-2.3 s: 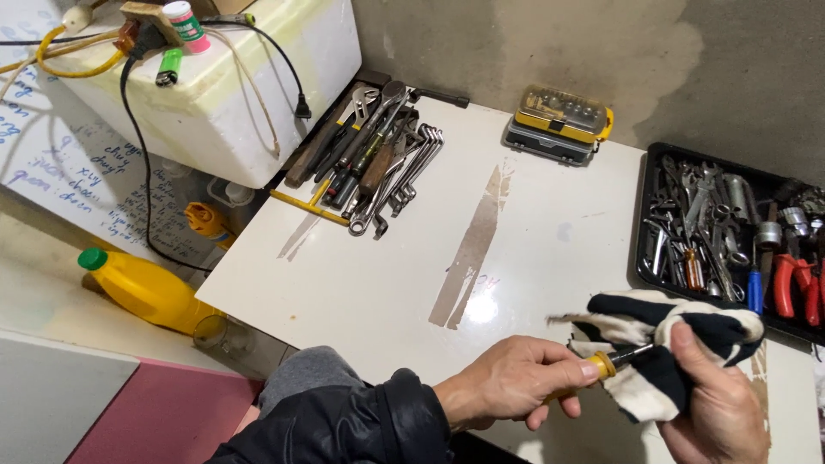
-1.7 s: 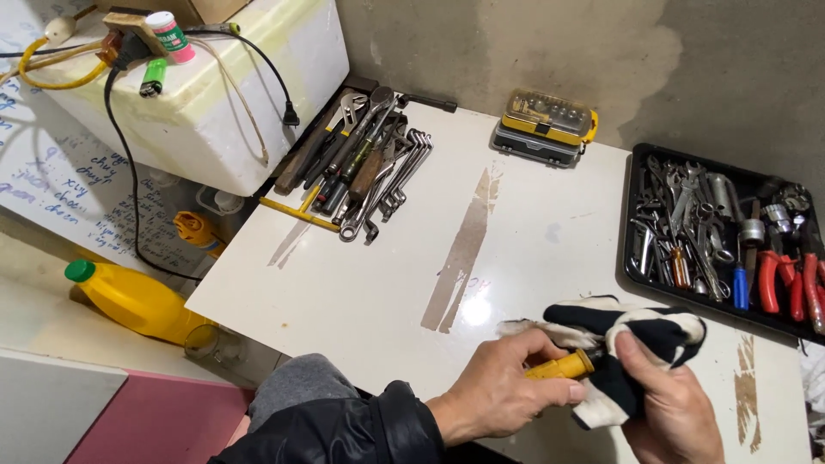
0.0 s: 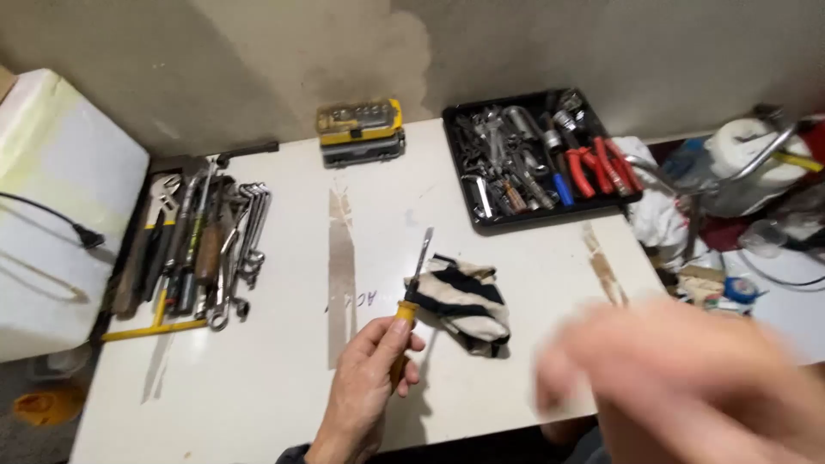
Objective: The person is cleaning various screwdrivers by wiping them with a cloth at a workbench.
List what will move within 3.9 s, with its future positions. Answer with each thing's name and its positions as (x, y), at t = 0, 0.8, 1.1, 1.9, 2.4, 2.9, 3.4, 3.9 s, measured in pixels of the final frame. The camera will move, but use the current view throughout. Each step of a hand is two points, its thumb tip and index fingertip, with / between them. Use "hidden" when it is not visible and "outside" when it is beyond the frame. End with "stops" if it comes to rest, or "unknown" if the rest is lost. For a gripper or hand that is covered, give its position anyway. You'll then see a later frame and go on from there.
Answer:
yellow-handled screwdriver: (406, 312) (406, 313) (414, 313) (429, 332) (436, 334) (441, 331) (434, 324) (453, 329)
black and white striped cloth: (462, 303) (448, 296) (466, 302) (461, 308) (466, 306) (471, 300) (516, 256) (513, 273)
left hand: (399, 325)/(410, 332) (401, 323)/(413, 328) (411, 323)/(424, 330) (421, 328)/(442, 352) (436, 336)/(452, 350) (438, 337)/(448, 348) (429, 341)/(433, 346) (448, 351)/(448, 349)
right hand: (565, 346)/(541, 338) (470, 309)/(461, 294) (468, 304)/(441, 301) (458, 290)/(438, 294) (456, 286)/(454, 298) (461, 277)/(466, 290) (521, 218)/(507, 232) (504, 239)/(491, 242)

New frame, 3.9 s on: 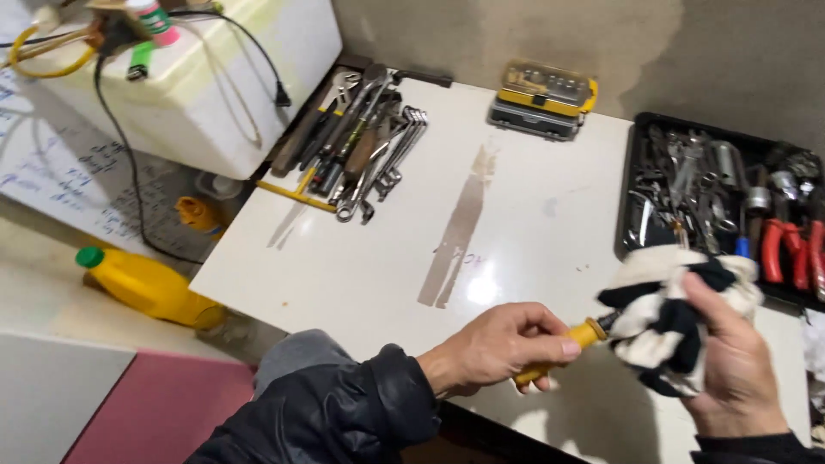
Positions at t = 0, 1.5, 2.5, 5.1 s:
yellow-handled screwdriver: (588, 333) (383, 184) (377, 185) (321, 120)
black and white striped cloth: (670, 316) (578, 317) stops
left hand: (576, 349)/(567, 348) (388, 190)/(388, 201) (380, 193)/(380, 203) (322, 131)/(316, 142)
right hand: (685, 277)/(662, 273) (576, 378)/(576, 307) (578, 367)/(576, 309) (581, 343)/(577, 316)

